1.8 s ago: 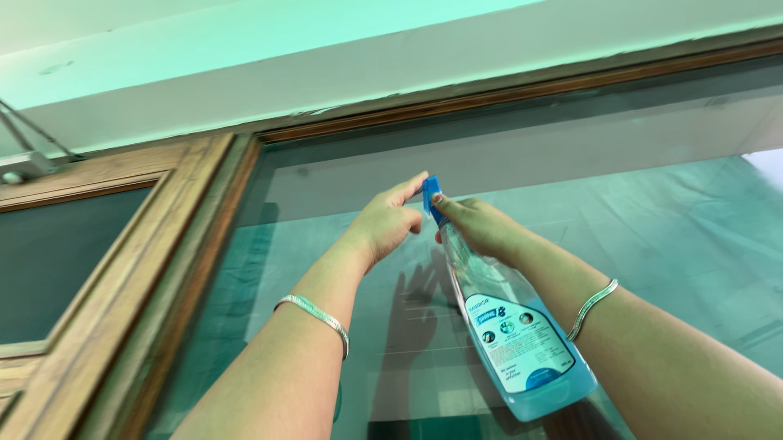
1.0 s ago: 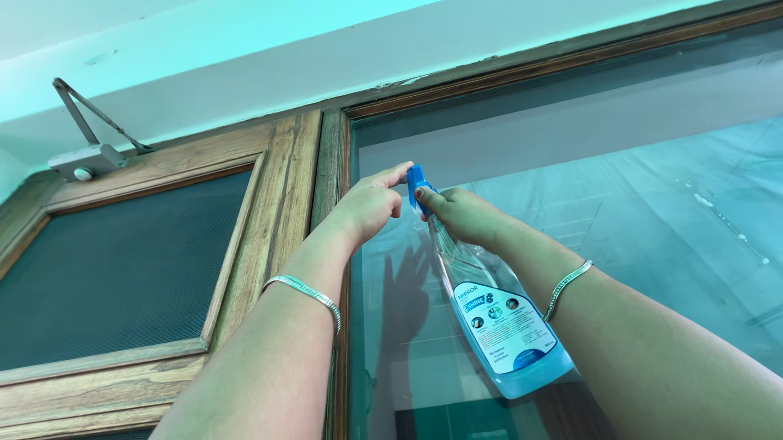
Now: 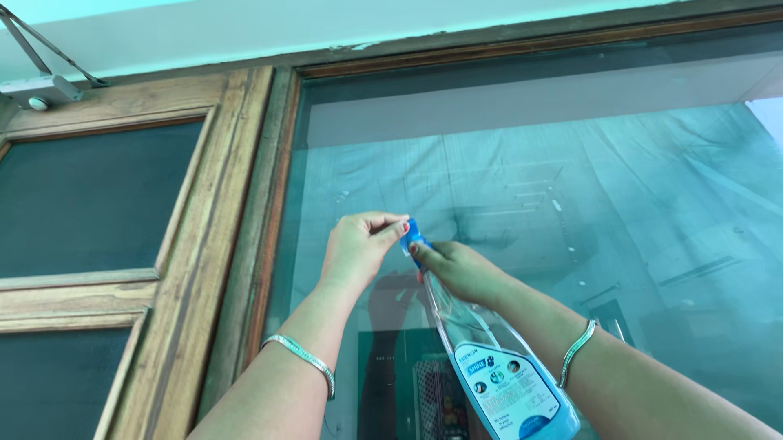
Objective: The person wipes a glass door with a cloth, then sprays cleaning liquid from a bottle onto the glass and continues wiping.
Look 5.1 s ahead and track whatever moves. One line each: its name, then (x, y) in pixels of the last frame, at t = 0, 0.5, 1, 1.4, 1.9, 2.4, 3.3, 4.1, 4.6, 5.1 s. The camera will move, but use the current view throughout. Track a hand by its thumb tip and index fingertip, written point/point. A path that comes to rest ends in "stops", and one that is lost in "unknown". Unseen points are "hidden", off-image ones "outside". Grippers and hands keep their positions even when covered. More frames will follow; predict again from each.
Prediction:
spray bottle of blue glass cleaner: (485, 350) (496, 384) (397, 400) (389, 408) (535, 400) (603, 394) (684, 389) (769, 378) outside outside
left hand: (405, 226)/(405, 218) (419, 258)/(421, 250) (333, 274)/(336, 267) (320, 287)/(326, 283) (459, 273)/(461, 266) (515, 271)/(514, 264) (581, 269)/(584, 262) (649, 259)/(647, 252) (726, 248)/(725, 238) (736, 244)/(743, 233)
right hand: (413, 247)/(423, 273) (426, 279)/(435, 301) (338, 296)/(349, 325) (328, 313)/(346, 338) (469, 294)/(476, 323) (518, 295)/(522, 323) (592, 291)/(593, 317) (659, 280)/(660, 312) (740, 264)/(732, 299) (765, 260)/(760, 299)

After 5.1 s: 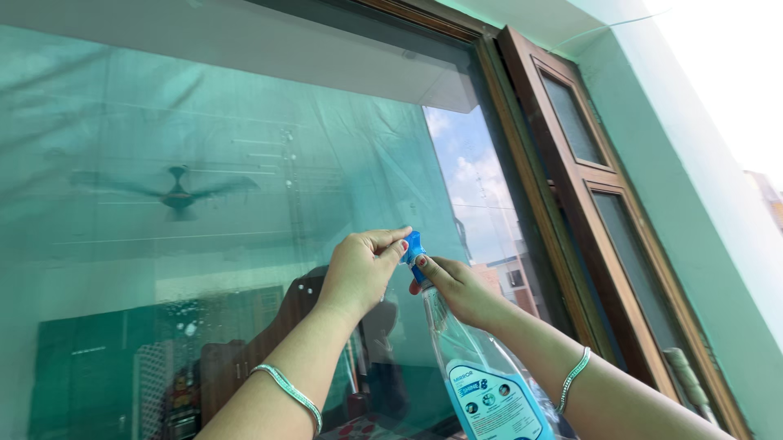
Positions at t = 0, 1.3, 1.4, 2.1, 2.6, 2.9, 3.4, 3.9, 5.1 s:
spray bottle of blue glass cleaner: (470, 357) (583, 357) (580, 364) (587, 395) (594, 399) (585, 404) (508, 421) outside outside
left hand: (402, 244)/(410, 233) (538, 265)/(539, 259) (542, 277)/(541, 274) (555, 315)/(556, 304) (553, 329)/(555, 317) (547, 331)/(549, 321) (473, 345)/(470, 335) (398, 388)/(399, 379) outside
right hand: (421, 258)/(413, 290) (547, 289)/(532, 317) (547, 298)/(530, 318) (552, 339)/(538, 347) (548, 348)/(540, 358) (541, 352)/(532, 363) (468, 366)/(450, 371) (402, 415)/(390, 419) outside

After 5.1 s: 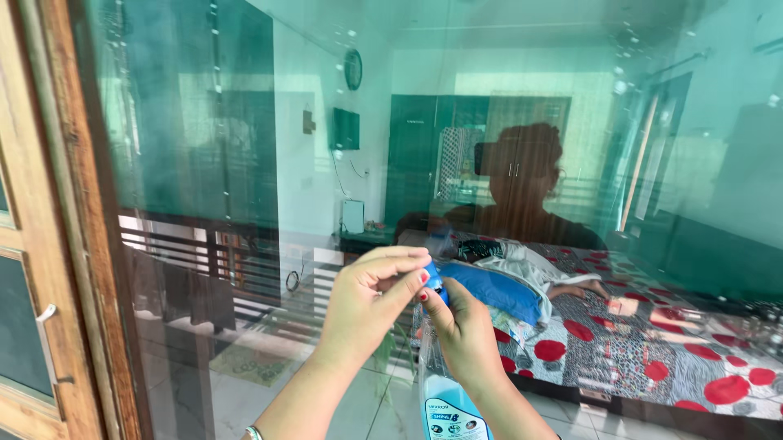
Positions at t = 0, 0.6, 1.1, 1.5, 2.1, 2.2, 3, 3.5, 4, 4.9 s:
spray bottle of blue glass cleaner: (444, 370) (334, 356) (270, 358) (242, 353) (151, 344) (143, 349) (141, 399) outside outside outside
left hand: (421, 275)/(426, 261) (320, 265)/(331, 251) (250, 262)/(264, 247) (224, 260)/(236, 242) (138, 264)/(155, 251) (135, 270)/(152, 258) (136, 326)/(150, 316) (205, 389)/(220, 378) (283, 433)/(296, 422) outside
right hand: (420, 290)/(424, 292) (336, 278)/(350, 267) (272, 274)/(288, 279) (245, 273)/(264, 266) (165, 276)/(193, 268) (159, 282)/(185, 275) (186, 342)/(212, 331) (256, 396)/(280, 381) outside outside

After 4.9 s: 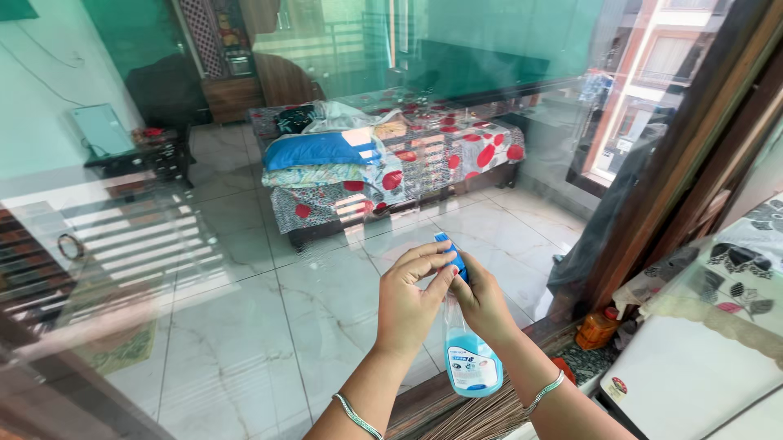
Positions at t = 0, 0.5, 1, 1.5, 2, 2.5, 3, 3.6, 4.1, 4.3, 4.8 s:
spray bottle of blue glass cleaner: (465, 331) (505, 288) (537, 268) (584, 263) (624, 261) (661, 264) (654, 287) (594, 301) (550, 313) (528, 306) (465, 338)
left hand: (452, 268)/(455, 254) (492, 231)/(491, 220) (534, 218)/(533, 206) (585, 209)/(586, 200) (627, 213)/(627, 205) (668, 221)/(667, 214) (660, 243)/(658, 237) (586, 257)/(584, 249) (533, 269)/(532, 259) (512, 273)/(510, 264) (438, 300)/(434, 284)
right hand: (447, 272)/(446, 260) (475, 242)/(470, 242) (508, 229)/(502, 220) (564, 223)/(553, 215) (600, 231)/(590, 221) (637, 238)/(626, 229) (628, 263)/(617, 254) (562, 268)/(550, 257) (513, 281)/(507, 274) (496, 280)/(489, 264) (420, 307)/(412, 284)

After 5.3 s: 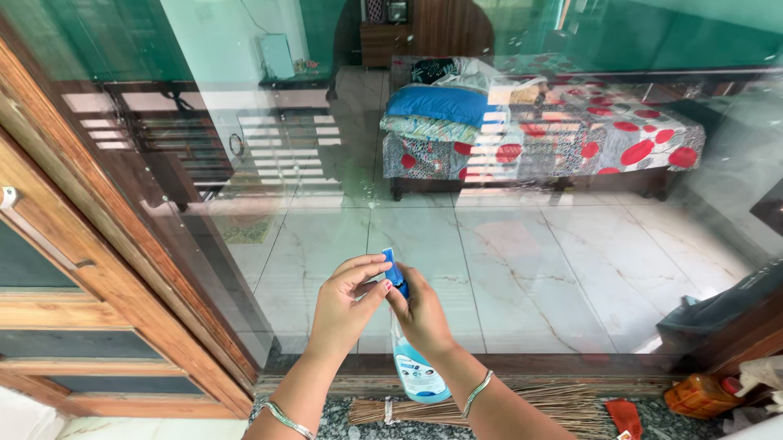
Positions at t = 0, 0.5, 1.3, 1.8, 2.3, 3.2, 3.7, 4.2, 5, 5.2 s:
spray bottle of blue glass cleaner: (414, 341) (407, 332) (309, 364) (277, 372) (289, 390) (388, 395) (467, 379) (526, 385) (663, 398) (676, 398)
left hand: (386, 284)/(391, 264) (374, 286)/(375, 270) (274, 328)/(275, 311) (237, 341)/(239, 325) (252, 359)/(255, 347) (373, 374)/(374, 360) (466, 364)/(466, 350) (531, 371)/(531, 355) (670, 370)/(668, 357) (688, 370)/(688, 356)
right hand: (385, 287)/(392, 266) (375, 289)/(381, 271) (277, 329)/(288, 306) (250, 345)/(265, 325) (261, 367)/(276, 338) (376, 377)/(389, 348) (461, 363)/(470, 339) (522, 366)/(527, 345) (648, 370)/(645, 355) (664, 370)/(662, 347)

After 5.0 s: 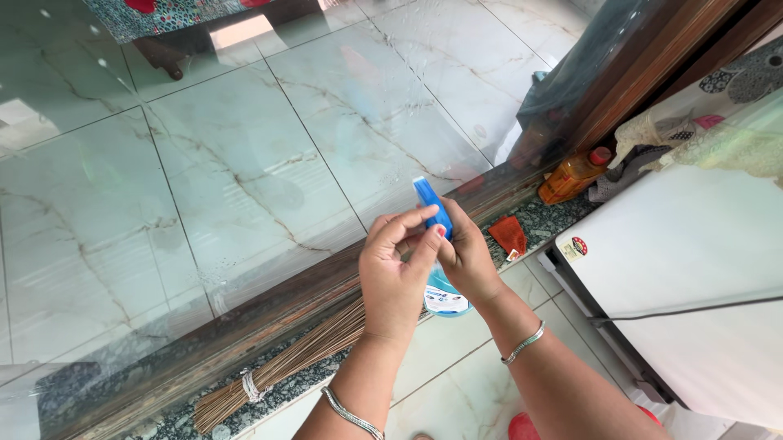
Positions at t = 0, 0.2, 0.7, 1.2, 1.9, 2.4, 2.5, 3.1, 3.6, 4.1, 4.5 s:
spray bottle of blue glass cleaner: (443, 263) (454, 259) (480, 248) (534, 211) (593, 172) outside outside hidden hidden hidden hidden
left hand: (439, 231)/(435, 212) (457, 224)/(455, 203) (491, 201)/(490, 180) (547, 167)/(548, 150) (620, 113)/(616, 100) unknown
right hand: (426, 229)/(425, 206) (442, 222)/(440, 188) (475, 202)/(470, 175) (524, 174)/(516, 155) (576, 135)/(570, 106) outside unknown

